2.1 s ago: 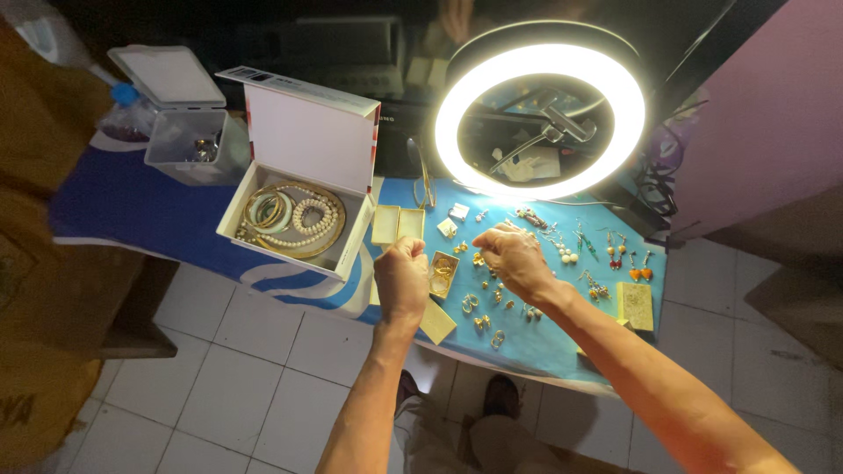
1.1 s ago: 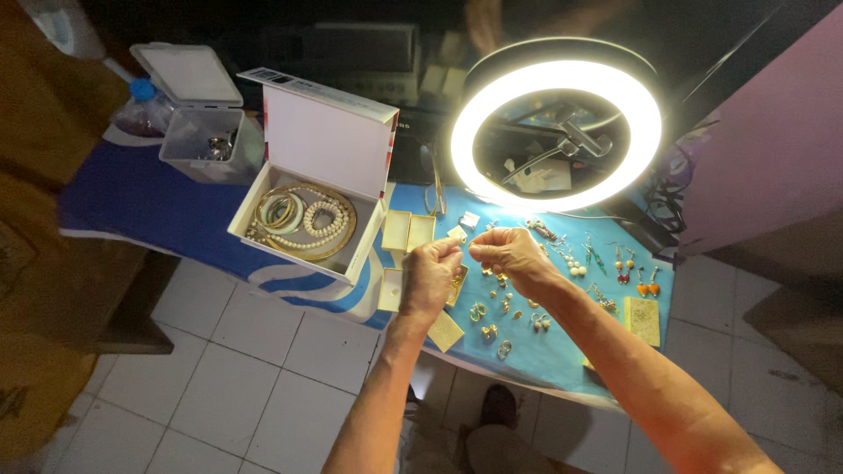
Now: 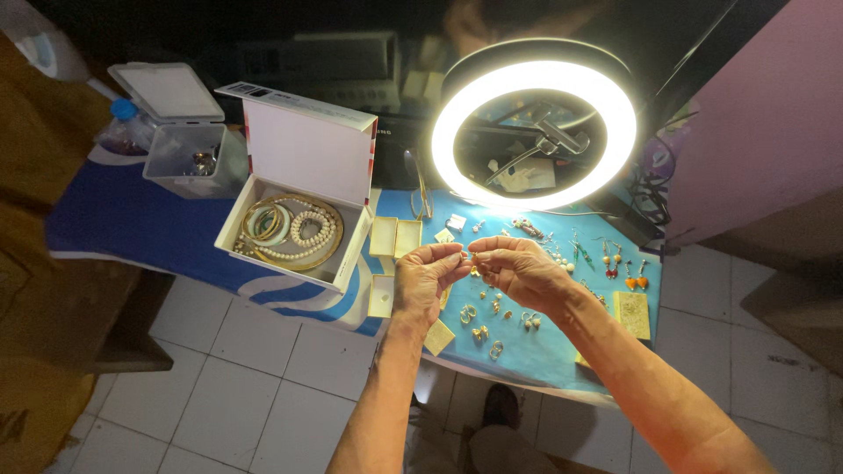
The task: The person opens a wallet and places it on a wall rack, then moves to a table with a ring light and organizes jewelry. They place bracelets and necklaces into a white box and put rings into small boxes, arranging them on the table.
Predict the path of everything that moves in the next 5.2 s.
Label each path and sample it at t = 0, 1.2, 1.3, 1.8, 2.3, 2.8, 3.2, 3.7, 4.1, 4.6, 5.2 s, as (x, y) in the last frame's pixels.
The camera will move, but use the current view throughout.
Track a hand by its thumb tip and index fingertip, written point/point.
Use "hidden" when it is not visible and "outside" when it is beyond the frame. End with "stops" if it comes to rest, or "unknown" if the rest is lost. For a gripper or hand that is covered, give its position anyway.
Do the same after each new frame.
small gold earring: (469, 257) (447, 266) (449, 268) (446, 253) hidden hidden hidden hidden hidden hidden hidden
left hand: (457, 253)/(459, 246) (443, 270)/(443, 264) (444, 267)/(443, 260) (438, 251)/(446, 246) (421, 237)/(425, 232) (413, 228)/(414, 223) unknown
right hand: (485, 252)/(475, 248) (451, 272)/(450, 265) (458, 269)/(455, 262) (493, 247)/(478, 241) (505, 236)/(495, 233) (475, 225)/(471, 224) (450, 221)/(458, 221) (464, 213)/(465, 220) (473, 217)/(470, 221) (474, 240)/(472, 240) (478, 240)/(476, 237)

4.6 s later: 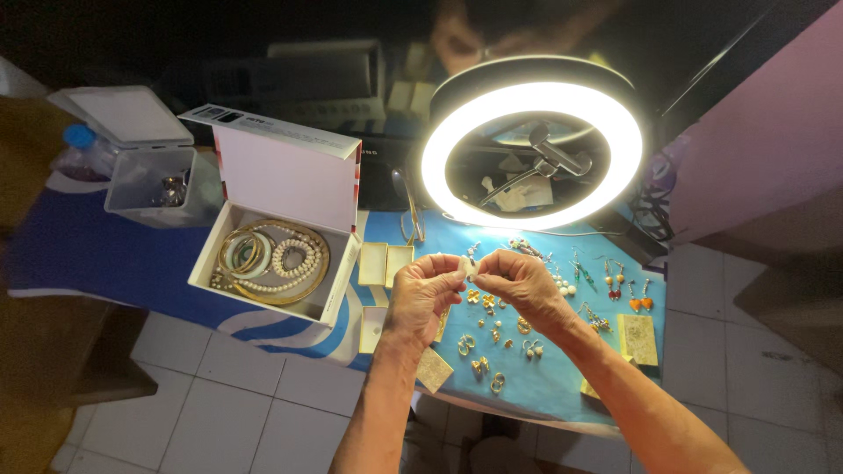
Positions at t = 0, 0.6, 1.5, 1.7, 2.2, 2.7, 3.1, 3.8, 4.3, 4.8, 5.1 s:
cream card with stud earrings: (438, 263) (438, 263) (438, 263) (438, 263) (438, 263) (438, 263) (438, 263) (442, 258) (445, 254) (464, 263) (468, 269)
left hand: (463, 271)/(463, 263) (464, 273)/(462, 263) (463, 269)/(468, 271) (451, 263)/(456, 256) (418, 261)/(424, 252) (456, 270)/(455, 261) (461, 267)/(464, 264) (404, 268)/(402, 265) (434, 257)/(431, 247) (455, 257)/(454, 255) (463, 261)/(462, 260)
right hand: (477, 279)/(475, 277) (481, 278)/(478, 273) (499, 269)/(494, 267) (502, 268)/(498, 263) (497, 265)/(489, 262) (480, 266)/(477, 259) (482, 267)/(472, 263) (434, 260)/(439, 257) (457, 250)/(453, 247) (478, 256)/(463, 257) (486, 262)/(473, 262)

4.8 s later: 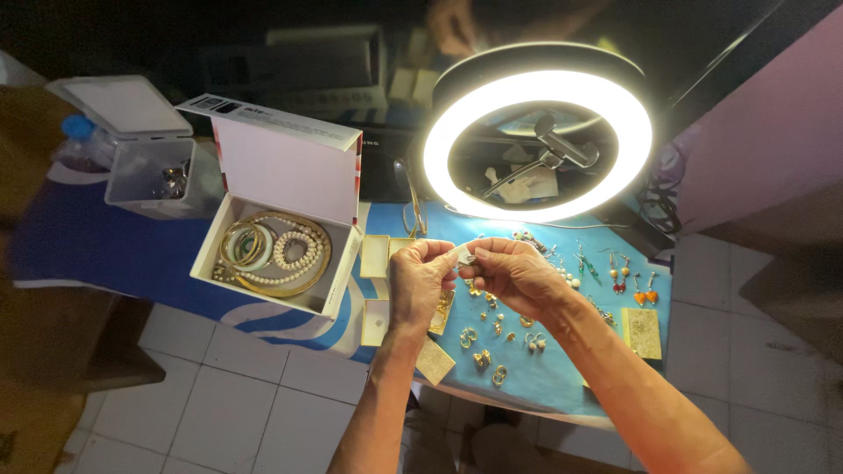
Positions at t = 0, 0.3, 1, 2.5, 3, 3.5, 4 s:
cream card with stud earrings: (465, 257) (470, 263) (466, 274) (437, 265) stops
silver rings: (468, 337) (468, 337) (468, 337) (468, 337) (472, 332) (475, 311) (457, 307)
left hand: (456, 251)/(456, 248) (465, 255)/(463, 254) (460, 266)/(459, 259) (433, 313)/(428, 297) (446, 312)/(445, 302) (477, 327)/(473, 317) (457, 323)/(461, 304)
right hand: (480, 250)/(464, 250) (488, 256)/(474, 256) (472, 265)/(467, 268) (475, 356)/(472, 345) (476, 333)/(482, 334) (482, 324)/(483, 317) (490, 348)/(485, 334)

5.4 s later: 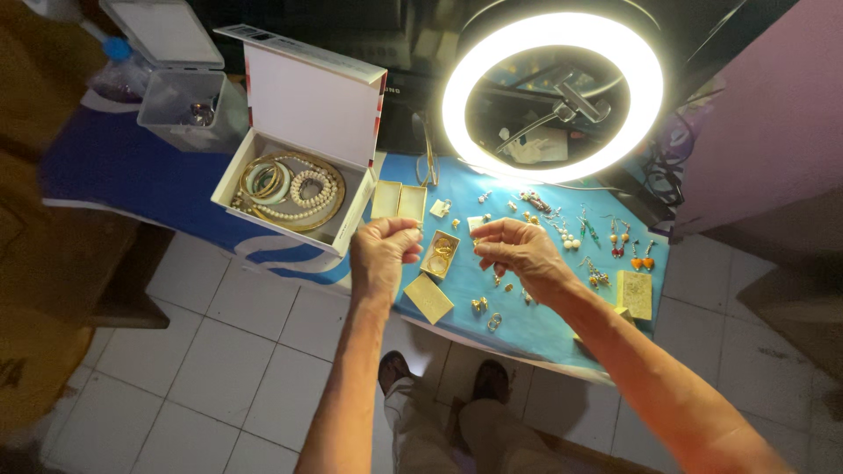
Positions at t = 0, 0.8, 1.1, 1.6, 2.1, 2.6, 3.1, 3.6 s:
silver rings: (420, 232) (451, 241) hidden hidden hidden hidden hidden hidden
left hand: (417, 230)/(418, 222) (460, 250)/(461, 249) (388, 241)/(387, 244) (382, 251)/(372, 243) (388, 243)/(373, 240) (396, 237)/(376, 227) (399, 239)/(392, 234) (371, 267)/(358, 254)
right hand: (480, 249)/(475, 238) (456, 242)/(452, 238) (412, 241)/(406, 231) (382, 244)/(386, 237) (422, 240)/(420, 229) (498, 263)/(495, 252) (485, 307)/(476, 303) (425, 257)/(415, 246)

